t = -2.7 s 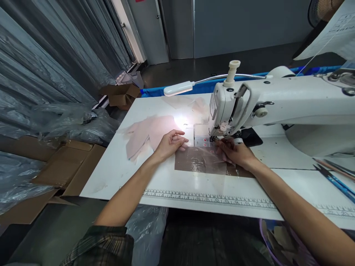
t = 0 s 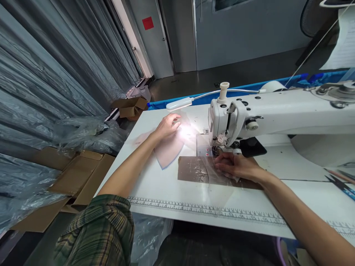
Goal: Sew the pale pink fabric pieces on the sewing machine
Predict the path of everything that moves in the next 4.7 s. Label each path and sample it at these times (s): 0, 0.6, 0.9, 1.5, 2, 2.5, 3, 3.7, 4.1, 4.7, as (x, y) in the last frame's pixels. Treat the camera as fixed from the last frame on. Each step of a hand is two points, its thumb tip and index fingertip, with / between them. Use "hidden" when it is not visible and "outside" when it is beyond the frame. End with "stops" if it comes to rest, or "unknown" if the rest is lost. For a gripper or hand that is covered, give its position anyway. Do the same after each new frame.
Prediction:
sheer pale pink fabric piece: (214, 168) (218, 168) (218, 167) (219, 164) (218, 164) (220, 168) (205, 168) (208, 171) (204, 168) (203, 169)
left hand: (179, 125)/(181, 121) (206, 180)/(212, 168) (208, 183)/(210, 168) unknown
right hand: (214, 165)/(216, 166) (227, 166)/(228, 165) (226, 168)/(231, 167) (225, 165)/(230, 167) (226, 164)/(230, 166) (229, 164)/(233, 163) (216, 158)/(211, 155) (215, 163)/(207, 158) (215, 163)/(207, 158) (218, 166)/(208, 161)

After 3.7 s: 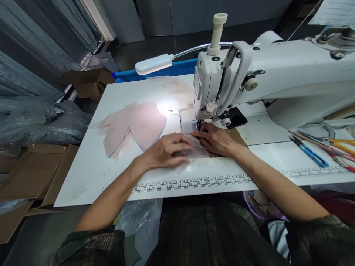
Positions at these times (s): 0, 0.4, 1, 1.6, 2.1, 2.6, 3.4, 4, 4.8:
sheer pale pink fabric piece: (193, 148) (189, 145) (188, 146) (188, 144) (186, 146) (187, 146) (181, 153) (194, 142) (191, 143)
left hand: (191, 163)/(193, 149) (192, 170)/(195, 163) (184, 161)/(189, 162) (195, 163)/(197, 163) (196, 169)/(193, 167) (195, 168)/(196, 167) (185, 144)/(183, 138) (175, 127)/(171, 129) (172, 126)/(166, 128)
right hand: (200, 139)/(191, 134) (200, 138)/(192, 134) (203, 141)/(192, 137) (207, 140)/(195, 139) (206, 142)/(196, 140) (208, 145)/(199, 148) (182, 154)/(177, 147) (203, 133)/(204, 135) (203, 127)/(206, 132)

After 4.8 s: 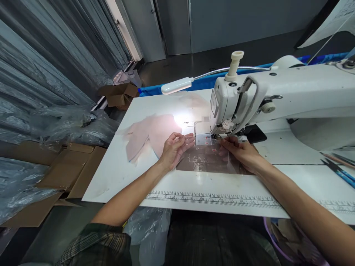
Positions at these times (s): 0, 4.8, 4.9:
sheer pale pink fabric piece: (205, 155) (216, 163) (215, 162)
left hand: (187, 138)/(182, 139) (195, 151)/(196, 149) (195, 152)/(196, 150)
right hand: (218, 141)/(220, 146) outside (300, 185)/(274, 179)

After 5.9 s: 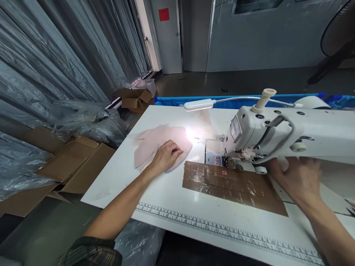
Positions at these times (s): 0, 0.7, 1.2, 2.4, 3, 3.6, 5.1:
sheer pale pink fabric piece: (297, 168) (295, 176) stops
sheer pale pink fabric piece: (175, 145) (176, 147) (176, 147) (100, 136) (186, 204) (214, 236) (219, 175)
left hand: (181, 151)/(179, 155) (180, 151)/(177, 156) (179, 151)/(178, 154) (83, 130)/(89, 130) (178, 177)/(172, 191) (228, 213)/(233, 207) (202, 154)/(197, 157)
right hand: (272, 159)/(279, 157) (252, 173)/(250, 170) (197, 152)/(193, 145) (187, 159)/(182, 153) (196, 228)/(184, 192) (228, 235)/(221, 229) (232, 163)/(238, 170)

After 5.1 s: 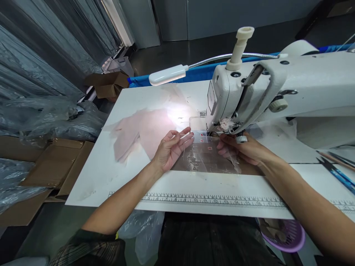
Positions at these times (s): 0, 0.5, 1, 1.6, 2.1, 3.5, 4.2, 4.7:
left hand: (183, 135)/(178, 139) (185, 136)/(180, 137) (184, 135)/(177, 133) (196, 161)/(199, 151) (192, 155)/(188, 143) (190, 152)/(186, 141) (192, 153)/(187, 142) (190, 146)/(185, 138)
right hand: (216, 138)/(222, 144) (213, 136)/(220, 144) (218, 145)/(222, 144) (218, 152)/(217, 150) (212, 154)/(203, 148) (219, 153)/(207, 147) (221, 158)/(208, 154) (219, 162)/(208, 159)

